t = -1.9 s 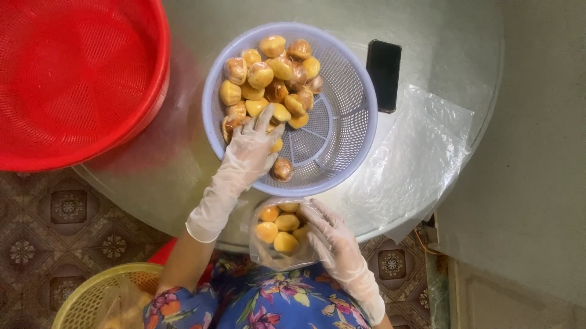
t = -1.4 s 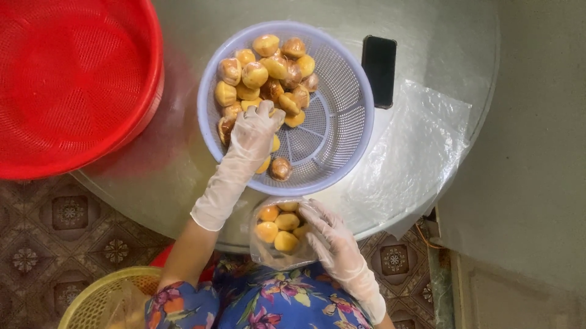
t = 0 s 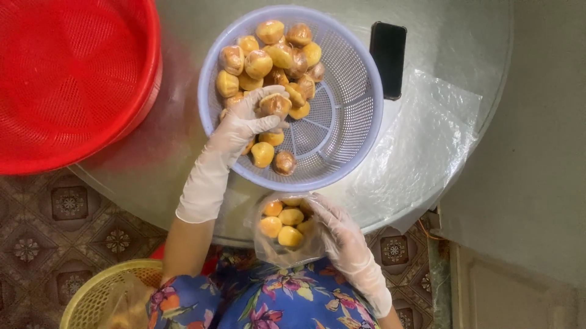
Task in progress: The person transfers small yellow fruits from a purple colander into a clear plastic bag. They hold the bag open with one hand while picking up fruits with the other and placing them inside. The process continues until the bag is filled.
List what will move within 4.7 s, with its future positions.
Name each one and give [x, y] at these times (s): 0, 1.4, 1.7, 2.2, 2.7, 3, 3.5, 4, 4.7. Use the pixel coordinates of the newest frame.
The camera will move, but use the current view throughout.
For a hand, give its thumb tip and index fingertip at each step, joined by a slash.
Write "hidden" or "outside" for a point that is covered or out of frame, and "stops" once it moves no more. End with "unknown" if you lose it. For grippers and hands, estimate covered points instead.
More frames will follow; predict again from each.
clear plastic bag of fruits: [286, 230] [295, 223] [294, 222] [294, 221] [292, 223] [291, 222] [288, 220] [287, 219] [300, 220]
small yellow fruit with brown top: [274, 105] [285, 211] [284, 208] [285, 205] [280, 204] stops
small yellow fruit: [263, 154] [263, 154] [263, 154] [263, 154] [263, 154] [263, 154] [268, 154] [280, 178] [303, 222]
left hand: [281, 117]/[283, 89] [285, 225]/[282, 196] [273, 213]/[275, 192] [281, 217]/[282, 203] [252, 217]/[265, 196] [263, 200]/[272, 183] [250, 143]/[253, 140] [256, 140]/[260, 144] [299, 231]/[306, 213]

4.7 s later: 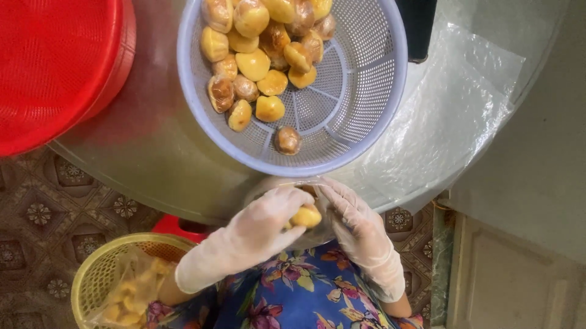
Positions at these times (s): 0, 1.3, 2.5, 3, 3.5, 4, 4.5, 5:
clear plastic bag of fruits: [302, 216] [310, 221] [313, 219] [283, 213] [283, 211] [285, 208] [286, 202] [286, 207]
small yellow fruit: [306, 217] hidden hidden [306, 189] stops
small yellow fruit: [269, 109] [269, 109] [269, 109] [269, 109] [275, 112] [282, 153] [293, 223] [319, 214]
left hand: [301, 226]/[309, 207] [305, 188]/[297, 188] [305, 195]/[311, 193] [255, 114]/[270, 103] [263, 105]/[266, 106] [259, 111]/[264, 113] [300, 231]/[302, 197] [312, 219]/[317, 213]
right hand: [330, 209]/[322, 187] [327, 209]/[315, 190] [331, 216]/[318, 194] [331, 218]/[320, 197] [334, 214]/[322, 194] [347, 237]/[311, 218] [332, 239]/[312, 234] [334, 244]/[313, 240]

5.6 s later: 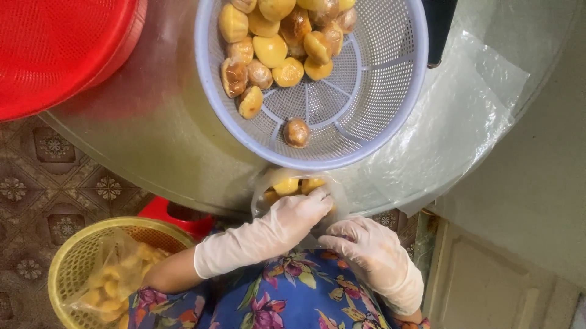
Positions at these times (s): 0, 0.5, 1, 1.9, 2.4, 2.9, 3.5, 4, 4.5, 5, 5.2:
clear plastic bag of fruits: [298, 201] [298, 202] [296, 208] [295, 216] [293, 213] [299, 212] [310, 212] [304, 213] [301, 208] stops
small brown-topped fruit: [296, 133] [296, 133] [296, 133] [296, 133] [296, 133] [296, 133] [293, 135] [319, 187] hidden hidden hidden
left hand: [318, 205]/[322, 205] [316, 205]/[316, 211] [278, 211]/[263, 191] [271, 211]/[270, 185] [272, 214]/[273, 188] [274, 214]/[270, 187] [275, 214]/[270, 188] [273, 214]/[268, 187] [271, 212]/[267, 187] [267, 208]/[262, 185] [268, 208]/[264, 184]
right hand: [339, 242]/[322, 238] [337, 241]/[320, 238] [335, 242]/[323, 232] [278, 197]/[281, 188] [297, 193]/[297, 193] [304, 227]/[290, 205] [296, 145]/[291, 136] [327, 206]/[300, 176] [286, 222]/[271, 208] [271, 217]/[272, 198] [269, 207]/[272, 192]

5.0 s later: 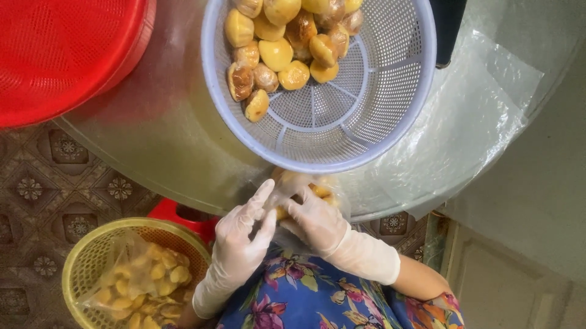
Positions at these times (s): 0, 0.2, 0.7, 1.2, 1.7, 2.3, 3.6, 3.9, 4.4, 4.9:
small yellow fruit: [322, 50] [322, 50] [322, 50] [322, 50] [322, 50] [311, 124] [283, 219] hidden hidden hidden
left hand: [273, 210]/[268, 188] [275, 210]/[270, 187] [270, 229]/[259, 190] [269, 223]/[284, 211] [271, 225]/[280, 206] [270, 243]/[287, 244] [277, 244]/[286, 241] [288, 246]/[286, 232] [286, 246]/[287, 236] [285, 247]/[290, 230]
right hand: [278, 219]/[279, 199] [275, 209]/[278, 194] [271, 206]/[271, 201] [307, 218]/[292, 192] [362, 99]/[349, 83] [311, 143]/[301, 114] [285, 226]/[285, 212] [289, 230]/[287, 220] [306, 106]/[293, 98] [328, 77]/[323, 60]

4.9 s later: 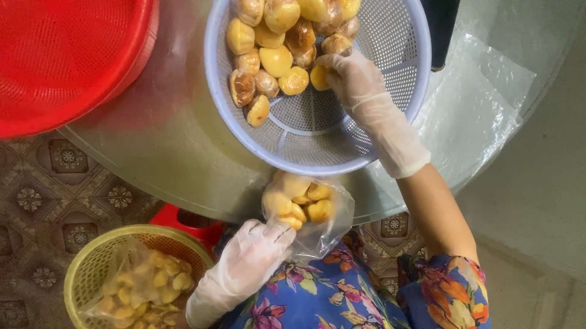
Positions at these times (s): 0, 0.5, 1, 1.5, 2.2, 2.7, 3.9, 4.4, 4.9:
small yellow fruit: [320, 77] [313, 99] [303, 215] [299, 211] [297, 210] hidden hidden hidden hidden
small browned fruit: [242, 88] [242, 88] [242, 88] [242, 88] [242, 88] [242, 88] [242, 88] [253, 101] [262, 112]
left hand: [288, 248]/[292, 231] [286, 248]/[294, 230] [279, 233]/[293, 220] [277, 238]/[292, 219] [276, 239]/[291, 222] [280, 247]/[297, 232] [244, 171]/[245, 170] [228, 85]/[234, 84] [242, 100]/[262, 96]
right hand: [326, 80]/[321, 64] [311, 118]/[309, 94] [303, 219]/[301, 207] [305, 216]/[305, 198] [302, 206]/[311, 200] [300, 206]/[307, 203] [336, 249]/[315, 248] [330, 249]/[319, 244] [329, 248]/[319, 246]

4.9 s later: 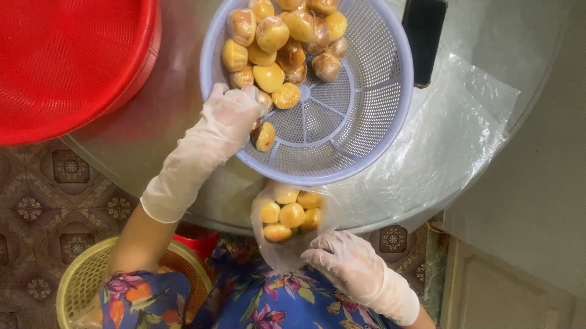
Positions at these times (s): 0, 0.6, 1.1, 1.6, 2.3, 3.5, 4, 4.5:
small browned fruit: [255, 125] [259, 133] [294, 195] [306, 231] hidden hidden hidden hidden
left hand: [235, 115]/[255, 111] [247, 132]/[251, 125] [300, 195]/[299, 186] [309, 239]/[315, 218] [295, 234]/[301, 230] [274, 228]/[282, 218] [273, 235]/[280, 224] [269, 245]/[278, 227]
right hand: [315, 257]/[305, 254] [317, 260]/[307, 255] [324, 253]/[307, 247] [323, 256]/[311, 251] [312, 254]/[300, 252] [307, 244]/[289, 231] [306, 243]/[288, 233] [302, 245]/[288, 238]

